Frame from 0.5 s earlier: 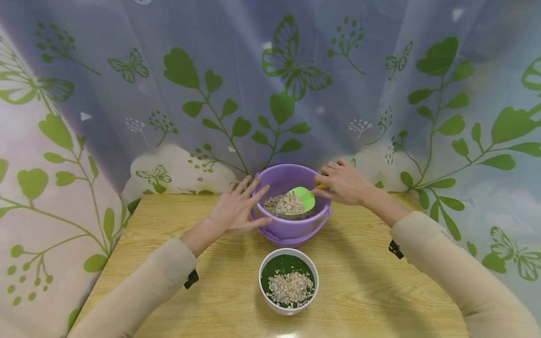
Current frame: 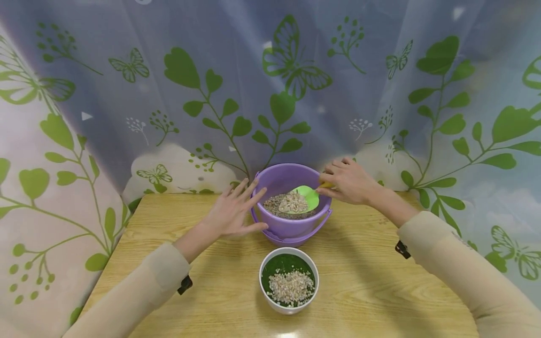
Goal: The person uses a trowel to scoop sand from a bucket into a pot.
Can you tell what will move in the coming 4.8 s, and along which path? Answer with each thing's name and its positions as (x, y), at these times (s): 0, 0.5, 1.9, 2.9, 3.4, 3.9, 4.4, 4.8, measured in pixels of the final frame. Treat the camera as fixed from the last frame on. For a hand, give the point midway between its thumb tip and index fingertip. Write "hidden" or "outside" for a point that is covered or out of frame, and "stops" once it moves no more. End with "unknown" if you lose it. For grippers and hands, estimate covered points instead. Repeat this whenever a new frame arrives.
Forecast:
green leaf-shaped trowel with yellow handle: (306, 198) (308, 199) (314, 225) (309, 253) (306, 256) (302, 256) (299, 257) (296, 259)
left hand: (267, 203) (264, 210) (265, 250) unknown
right hand: (318, 189) (321, 190) (322, 211) (318, 236) (317, 238) (314, 238) (311, 239) (309, 241)

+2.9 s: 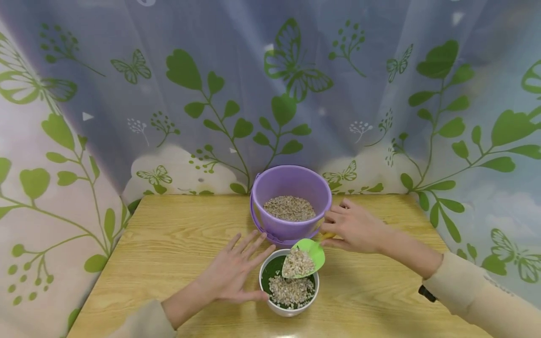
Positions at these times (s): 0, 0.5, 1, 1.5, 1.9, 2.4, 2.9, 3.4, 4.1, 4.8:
green leaf-shaped trowel with yellow handle: (309, 254) (306, 257) (302, 258) (299, 259) (297, 260) (295, 260) (293, 260) (297, 264) (303, 267) (306, 253)
right hand: (319, 237) (317, 240) (314, 240) (312, 241) (309, 243) (307, 243) (305, 242) (307, 244) (311, 246) (316, 235)

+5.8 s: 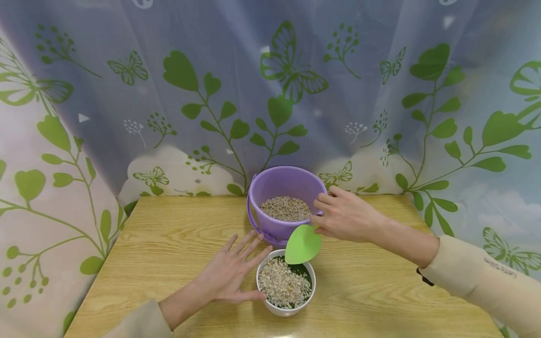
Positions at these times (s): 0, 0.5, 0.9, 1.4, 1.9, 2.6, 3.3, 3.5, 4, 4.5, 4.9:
green leaf-shaped trowel with yellow handle: (304, 242) (305, 242) (304, 247) (307, 237) (307, 216) (302, 198) (298, 197) (298, 196) (300, 193) stops
right hand: (314, 224) (316, 224) (316, 229) (324, 217) (325, 200) (318, 185) (308, 185) (307, 185) (304, 181) (302, 176) (302, 177)

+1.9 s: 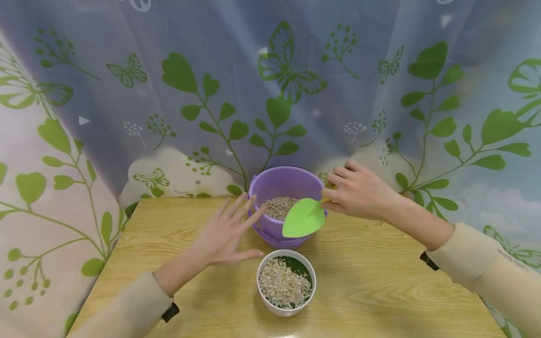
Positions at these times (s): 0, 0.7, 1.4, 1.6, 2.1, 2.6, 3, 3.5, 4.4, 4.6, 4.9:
green leaf-shaped trowel with yellow handle: (307, 216) (302, 198) (297, 198) (298, 197) (299, 193) (299, 190) (299, 191) (299, 192) (297, 198) stops
left hand: (266, 226) (266, 205) unknown
right hand: (324, 200) (317, 185) (307, 185) (307, 185) (303, 181) (301, 176) (301, 177) (299, 179) (297, 183) stops

